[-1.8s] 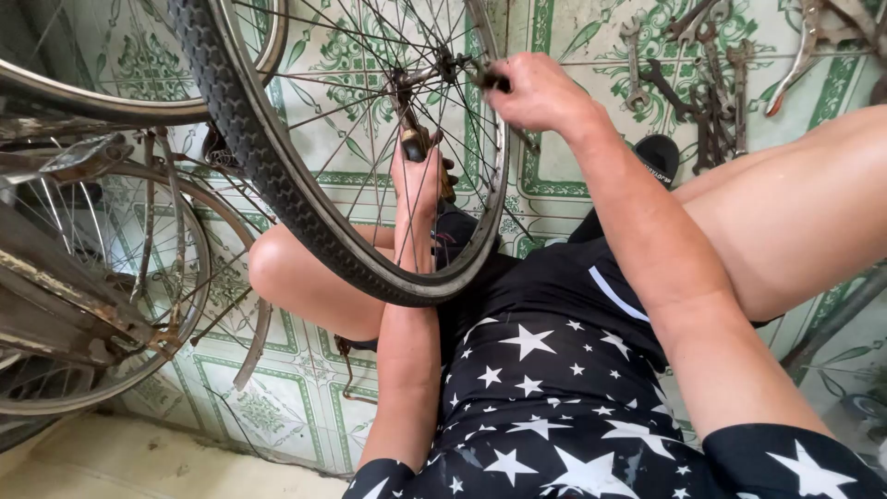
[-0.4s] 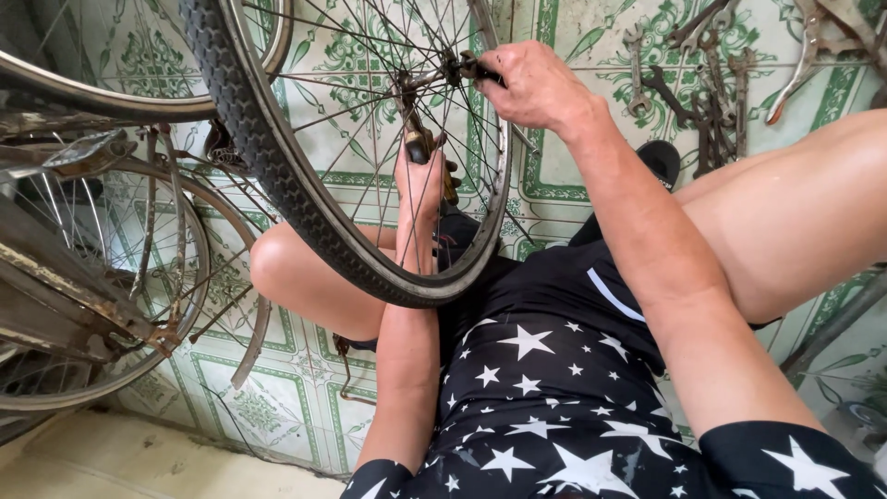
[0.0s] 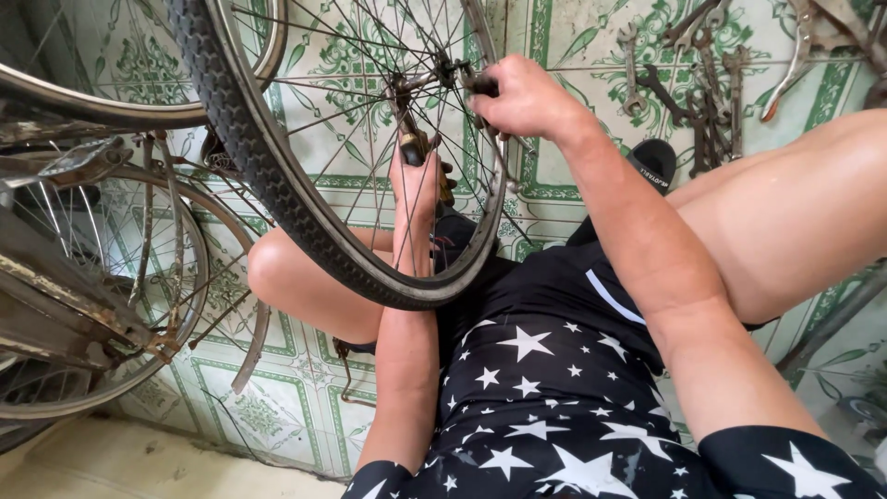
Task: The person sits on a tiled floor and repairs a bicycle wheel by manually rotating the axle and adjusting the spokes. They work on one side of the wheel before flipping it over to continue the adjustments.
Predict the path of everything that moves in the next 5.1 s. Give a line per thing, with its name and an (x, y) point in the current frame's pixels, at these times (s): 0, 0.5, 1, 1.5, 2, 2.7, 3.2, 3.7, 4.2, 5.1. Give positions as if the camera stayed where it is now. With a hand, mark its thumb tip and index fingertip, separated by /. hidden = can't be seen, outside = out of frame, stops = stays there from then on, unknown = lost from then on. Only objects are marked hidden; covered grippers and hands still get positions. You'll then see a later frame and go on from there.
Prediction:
bicycle wheel with black knobby tire: (392, 83) (394, 84) (387, 83) (402, 87) (393, 82) (406, 86) (411, 84) (416, 77) (399, 78) (396, 85)
pliers with black and yellow handles: (410, 136) (412, 136) (406, 137) (414, 136) (410, 132) (417, 136) (425, 134) (427, 126) (414, 130) (412, 137)
metal wrench with dark socket: (499, 133) (501, 108) (494, 113) (486, 122) (506, 113) (496, 113) (501, 112) (490, 119) (500, 110) (498, 117)
left hand: (436, 151)/(424, 133) (438, 150)/(427, 132) (432, 150)/(425, 134) (439, 151)/(426, 127) (433, 143)/(421, 125) (441, 151)/(427, 128) (445, 149)/(432, 127) (447, 142)/(424, 114) (436, 151)/(419, 121) (437, 153)/(428, 135)
right hand: (475, 103)/(479, 100) (479, 73)/(472, 54) (468, 83)/(464, 74) (465, 92)/(466, 93) (488, 95)/(485, 83) (480, 69)/(470, 49) (486, 86)/(485, 74) (476, 90)/(478, 98) (492, 76)/(485, 65) (476, 75)/(467, 56)

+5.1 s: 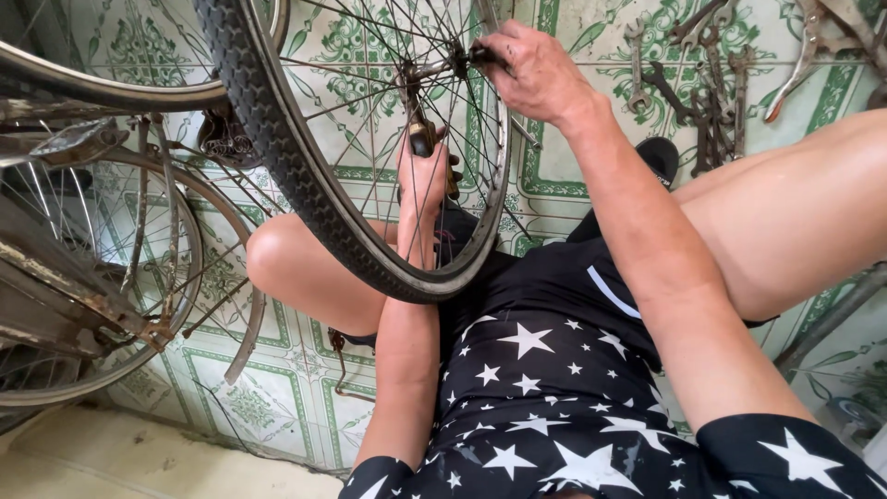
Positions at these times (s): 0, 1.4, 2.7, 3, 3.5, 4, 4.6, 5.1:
metal wrench with dark socket: (509, 108) (515, 104) (519, 105) (516, 104) (509, 113) (507, 127) (511, 106) (509, 109)
right hand: (488, 64)/(479, 44) (491, 75)/(489, 63) (497, 64)/(490, 49) (495, 69)/(482, 51) (492, 86)/(494, 74) (488, 94)/(490, 102) (491, 72)/(486, 53) (490, 67)/(482, 48)

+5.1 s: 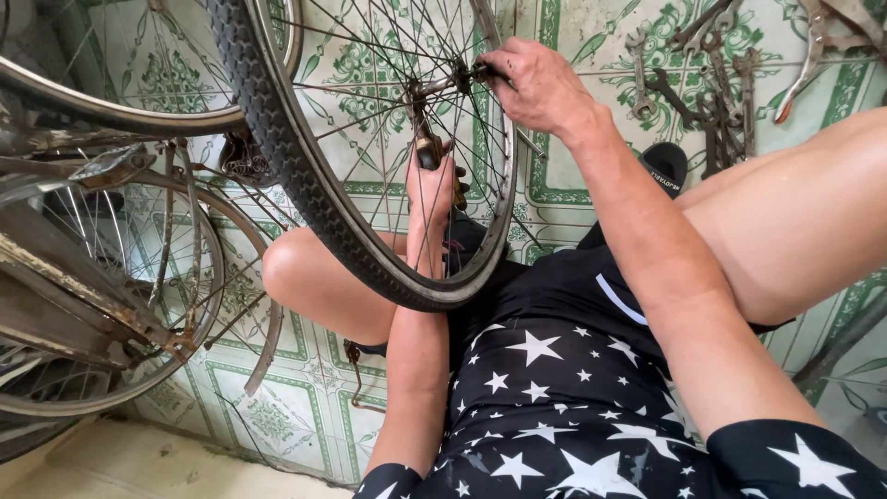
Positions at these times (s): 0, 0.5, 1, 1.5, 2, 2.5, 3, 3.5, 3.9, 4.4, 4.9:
bicycle wheel with black knobby tire: (413, 89) (408, 89) (410, 85) (405, 84) (400, 89) (408, 84) (408, 84) (407, 83) (416, 83) (433, 75) (437, 70)
pliers with black and yellow handles: (425, 143) (424, 142) (426, 139) (423, 138) (422, 144) (425, 140) (426, 139) (426, 137) (430, 136) (443, 125) (442, 128)
metal wrench with dark socket: (511, 116) (506, 125) (511, 141) (505, 104) (493, 99) (518, 110) (515, 140) (515, 109) (516, 111) (508, 122) (544, 96)
left hand: (449, 155)/(440, 141) (448, 155)/(441, 139) (452, 151)/(442, 134) (446, 154)/(435, 136) (449, 155)/(435, 138) (450, 152)/(440, 138) (451, 151)/(445, 136) (451, 149)/(442, 136) (453, 150)/(443, 133) (459, 145)/(454, 129) (461, 141)/(446, 125)
right hand: (491, 77)/(483, 60) (481, 101)/(484, 106) (488, 110)/(494, 117) (491, 83)/(486, 64) (494, 75)/(478, 53) (492, 87)/(483, 79) (493, 107)/(495, 109) (494, 77)/(487, 61) (495, 78)/(488, 69) (492, 83)/(493, 94) (540, 92)/(535, 84)

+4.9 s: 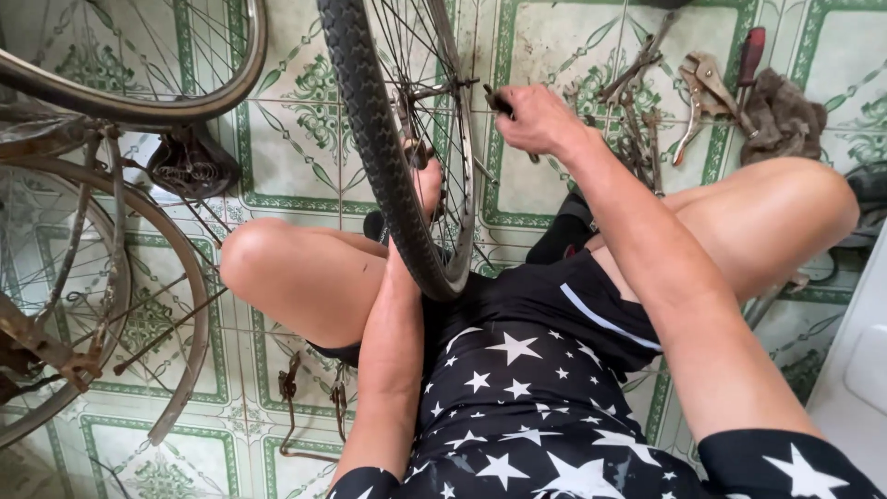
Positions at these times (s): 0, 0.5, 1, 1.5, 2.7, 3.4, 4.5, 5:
bicycle wheel with black knobby tire: (416, 91) (398, 95) (435, 97) (429, 93) (417, 101) stops
metal wrench with dark socket: (513, 125) (465, 99) (482, 131) (484, 134) stops
left hand: (433, 159)/(419, 144) (421, 162)/(398, 143) (440, 161)/(412, 137) (435, 151)/(402, 137) (435, 162)/(409, 140) stops
right hand: (511, 120)/(505, 115) (470, 98)/(460, 80) (477, 111)/(473, 107) (470, 127)/(470, 116) (485, 99)/(474, 79) (480, 99)/(472, 90) (487, 110)/(483, 93) (481, 105)/(477, 95)

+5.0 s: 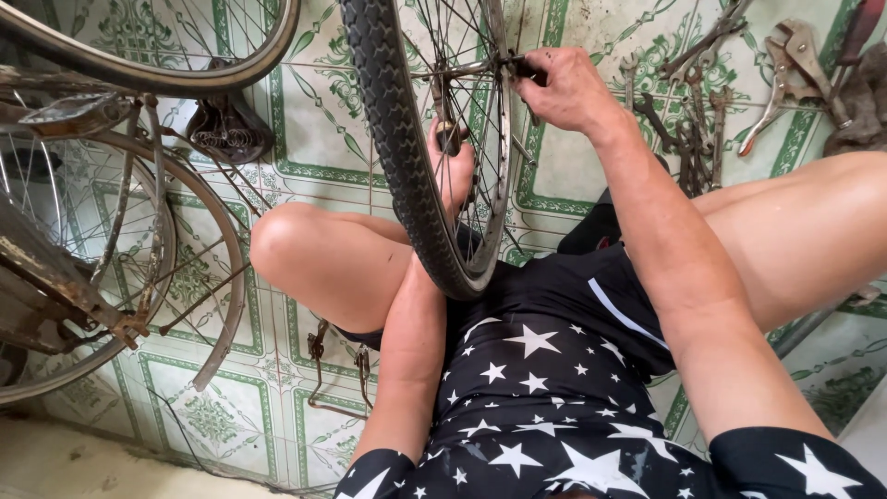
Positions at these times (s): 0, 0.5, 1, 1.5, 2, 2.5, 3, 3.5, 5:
metal wrench with dark socket: (517, 116) (521, 137) (519, 117) (520, 118) (519, 127) (530, 104) (510, 89) (512, 116) (517, 118)
left hand: (465, 143)/(439, 116) (462, 141)/(453, 119) (461, 143)/(457, 127) (462, 146)/(456, 126) (464, 143)/(453, 121) (463, 144)/(455, 126) (452, 145)/(421, 120) (454, 142)/(451, 147) (456, 150)/(448, 131)
right hand: (517, 80)/(513, 68) (510, 87)/(512, 93) (522, 85)/(520, 64) (518, 85)/(517, 71) (510, 90)/(509, 93) (520, 88)/(522, 71) (503, 84)/(506, 73) (504, 91)/(505, 88) (519, 70)/(505, 44)

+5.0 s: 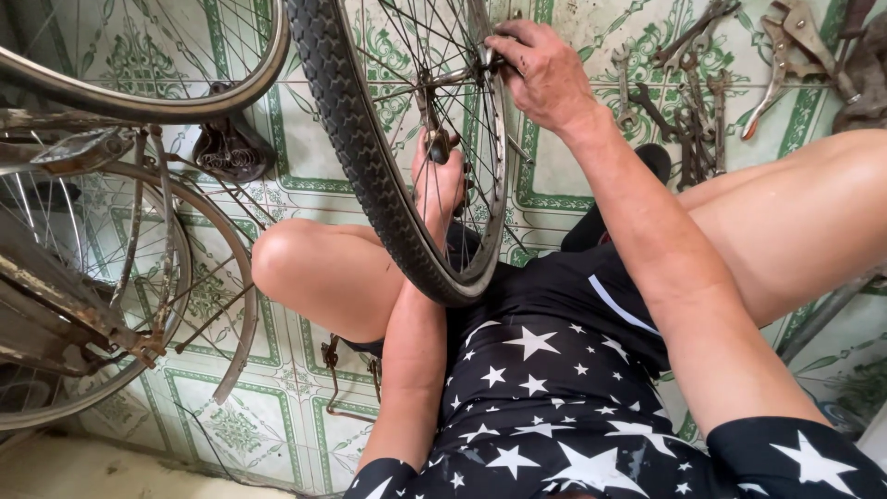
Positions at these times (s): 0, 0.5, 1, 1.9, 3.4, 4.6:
left hand: (455, 151)/(446, 132) (451, 149)/(428, 126) (449, 147)/(430, 127) (457, 151)/(448, 133) stops
right hand: (509, 66)/(492, 41) (496, 81)/(494, 70) (495, 97)/(489, 79) (500, 94)/(498, 84) (500, 91)/(498, 73) (505, 86)/(501, 70)

